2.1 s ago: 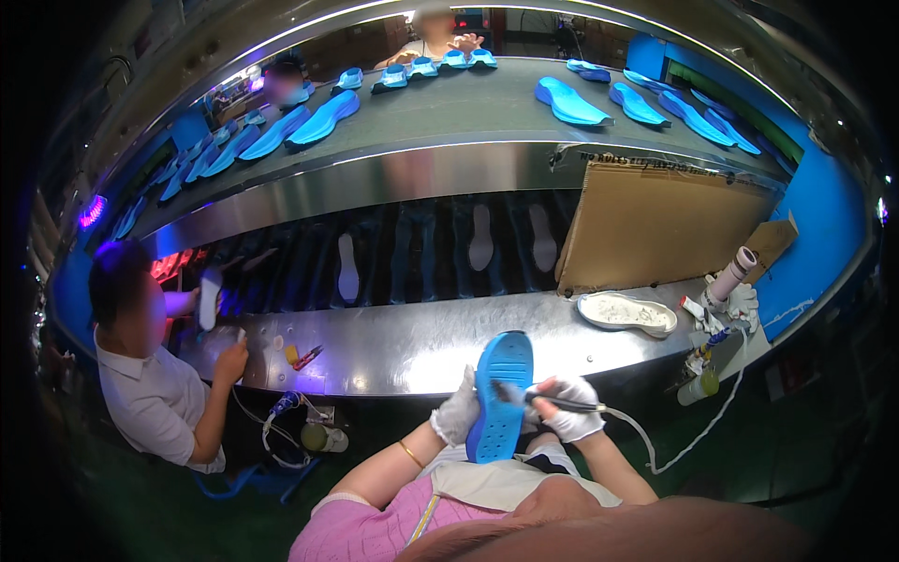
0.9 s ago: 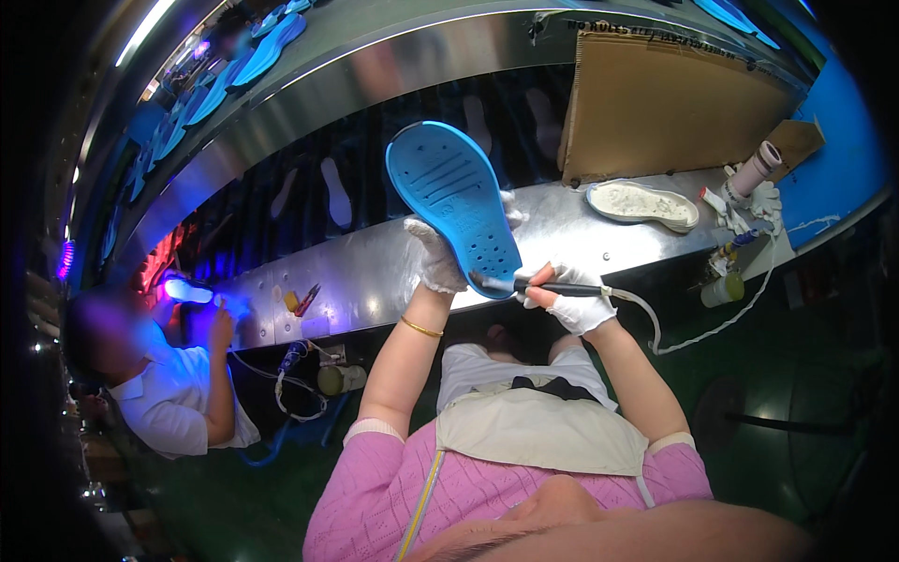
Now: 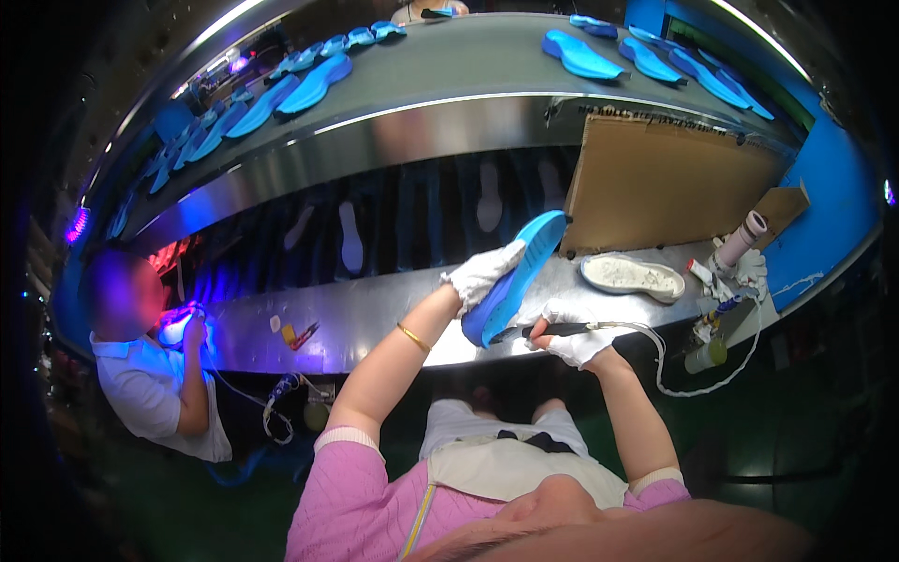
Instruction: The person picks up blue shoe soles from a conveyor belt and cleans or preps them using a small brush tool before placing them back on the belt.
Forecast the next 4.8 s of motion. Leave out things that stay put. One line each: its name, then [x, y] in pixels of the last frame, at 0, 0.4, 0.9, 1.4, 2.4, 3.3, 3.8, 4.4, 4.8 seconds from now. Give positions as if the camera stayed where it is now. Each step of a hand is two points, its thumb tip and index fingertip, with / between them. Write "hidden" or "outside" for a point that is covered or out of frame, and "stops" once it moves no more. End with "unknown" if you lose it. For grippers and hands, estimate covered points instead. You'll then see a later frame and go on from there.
blue shoe sole: [514, 278] [507, 297] [451, 289] [507, 345] [484, 309] [491, 275] [490, 266] [499, 264] [515, 293]
black brush with hose: [548, 330] [557, 313] [565, 306] [546, 338] [525, 368] [531, 355] [526, 361] [528, 348] [526, 350]
left hand: [527, 243]/[529, 261] [523, 260]/[526, 273] [429, 249]/[482, 259] [478, 310]/[520, 309] [449, 290]/[500, 291] [431, 291]/[494, 275] [435, 271]/[498, 262] [441, 254]/[497, 258] [478, 259]/[510, 279]
right hand: [535, 342]/[538, 335] [539, 332]/[543, 325] [555, 313]/[562, 304] [530, 335]/[538, 326] [511, 368]/[512, 355] [523, 355]/[524, 351] [518, 360]/[517, 354] [515, 358]/[519, 351] [512, 365]/[510, 355]

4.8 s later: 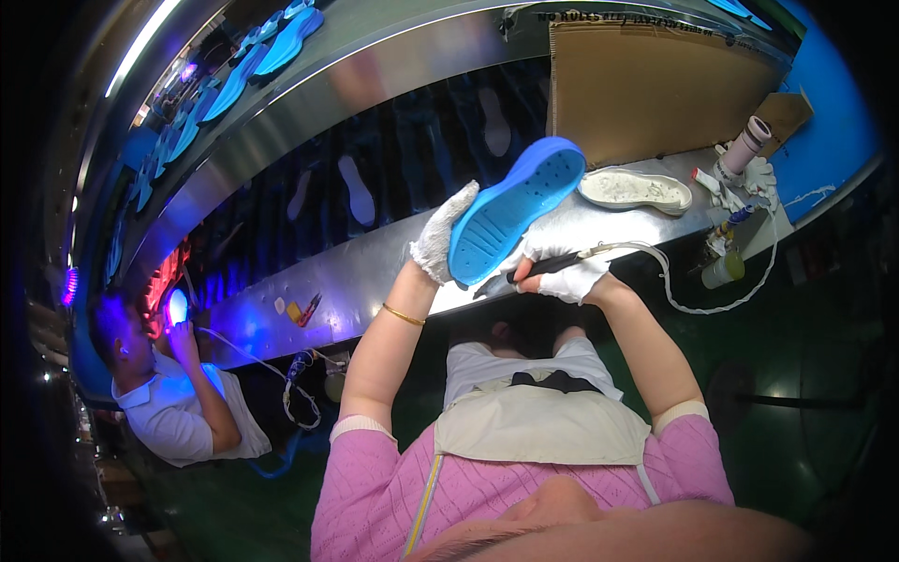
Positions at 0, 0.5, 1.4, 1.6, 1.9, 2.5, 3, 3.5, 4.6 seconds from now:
blue shoe sole: [513, 211] [526, 235] [508, 220] [499, 219] [497, 207] outside stops
blue shoe sole: [288, 42] [288, 42] [288, 42] [288, 42] [288, 42] [288, 42] [270, 54] [421, 324] [491, 305]
black brush with hose: [535, 270] [547, 253] [574, 239] [572, 255] [584, 208] [620, 224] [593, 238] [576, 256] [532, 304]
left hand: [469, 182]/[506, 199] [502, 201]/[523, 223] [465, 210]/[509, 214] [459, 222]/[488, 209] [452, 217]/[485, 197] [421, 6]/outside [274, 84]/[266, 79] [350, 189]/[407, 217] [428, 252]/[504, 242]
right hand: [523, 288]/[519, 278] [543, 269]/[541, 261] [556, 248]/[560, 239] [565, 261]/[561, 255] [572, 223]/[576, 217] [613, 233]/[619, 224] [580, 245]/[588, 236] [561, 260]/[569, 251] [512, 318]/[510, 301]

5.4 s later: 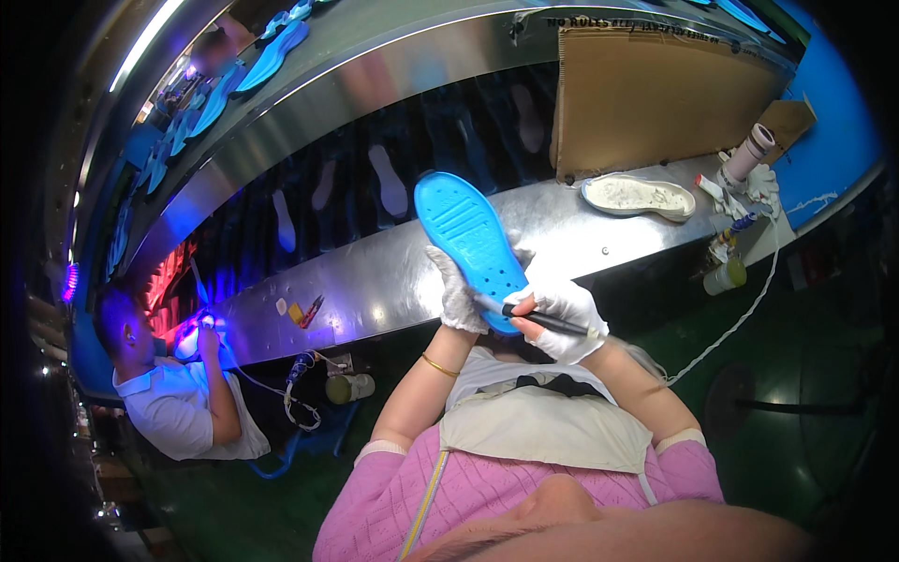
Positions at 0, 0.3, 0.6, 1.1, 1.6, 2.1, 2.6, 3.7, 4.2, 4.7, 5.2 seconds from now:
blue shoe sole: [472, 250] [445, 229] [456, 220] [502, 221] [500, 227] [461, 243] [507, 278] [495, 232] [480, 214] [471, 203] [495, 204]
black brush with hose: [535, 318] [538, 304] [538, 290] [547, 291] [553, 252] [558, 261] [550, 279] [568, 259] [535, 298] [540, 278] [535, 287]
left hand: [423, 251]/[500, 233] [390, 244]/[469, 199] [396, 239]/[479, 197] [488, 186]/[512, 206] [499, 182]/[507, 201] [430, 212]/[478, 218] [462, 250]/[511, 241] [437, 244]/[510, 226] [435, 237]/[494, 213] [417, 224]/[484, 193] [436, 204]/[495, 201]
right hand: [521, 320]/[524, 315] [518, 313]/[520, 306] [527, 298]/[530, 291] [535, 303]/[531, 299] [547, 265]/[545, 258] [546, 269]/[551, 252] [529, 286]/[533, 270] [553, 264]/[555, 258] [520, 305]/[521, 297] [525, 287]/[525, 283] [523, 295]/[526, 282]

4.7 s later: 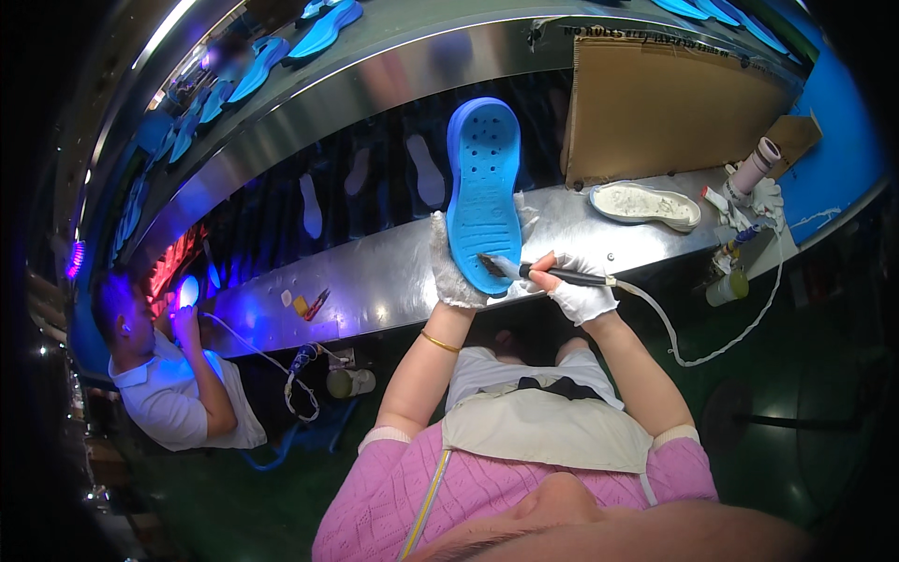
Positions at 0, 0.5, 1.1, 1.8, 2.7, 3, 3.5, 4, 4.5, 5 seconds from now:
blue shoe sole: [483, 195] [506, 198] [541, 225] [536, 233] [512, 229] [502, 229] [494, 227] [476, 240] [478, 241] [471, 236]
black brush with hose: [546, 273] [541, 279] [546, 271] [561, 244] [603, 244] [591, 245] [562, 229] [572, 214] [566, 219] [506, 310]
left hand: [430, 213]/[495, 188] [449, 196]/[506, 196] [504, 192]/[531, 211] [491, 207]/[541, 219] [473, 228]/[513, 223] [466, 234]/[503, 221] [446, 235]/[501, 222] [426, 242]/[490, 223] [425, 241]/[497, 226] [424, 239]/[478, 228]
right hand: [531, 280]/[532, 277] [529, 287]/[533, 274] [535, 285]/[532, 277] [551, 251]/[553, 241] [585, 251]/[588, 244] [581, 253]/[580, 247] [541, 235]/[547, 220] [559, 219]/[559, 202] [551, 224]/[550, 207] [499, 315]/[489, 305]

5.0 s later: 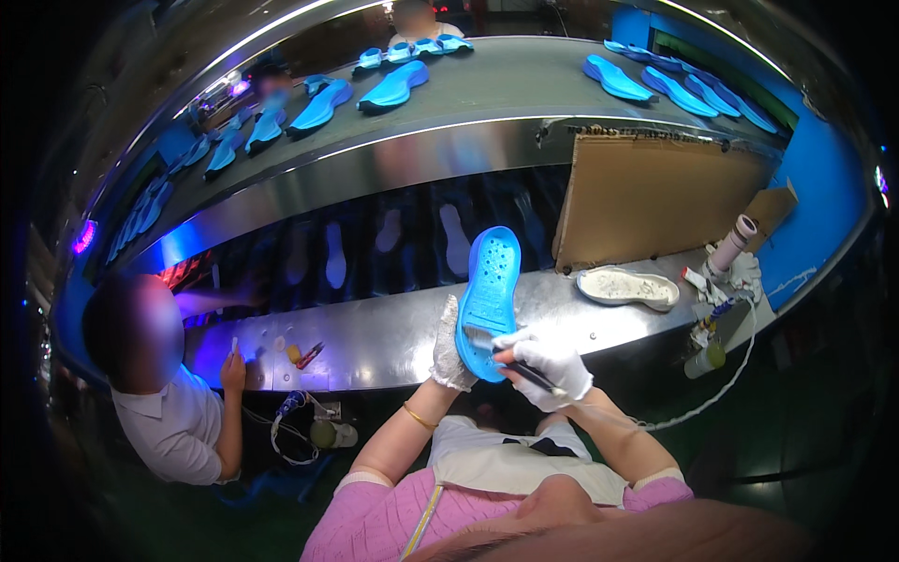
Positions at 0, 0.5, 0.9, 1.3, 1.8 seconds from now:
blue shoe sole: [489, 302] [441, 78] [455, 73] stops
blue shoe sole: [393, 87] [393, 87] [393, 87] [355, 98] [329, 180]
black brush with hose: [518, 365] [589, 316] [591, 313] [586, 326] [570, 325]
left hand: [445, 301]/[493, 296] [431, 96]/[461, 77] [389, 105]/[383, 76] [329, 129]/[326, 120] [215, 177]/[251, 187]
right hand: [511, 369]/[505, 359] [583, 323]/[588, 307] [583, 319]/[586, 306] [577, 332]/[578, 319] [558, 333]/[563, 320]

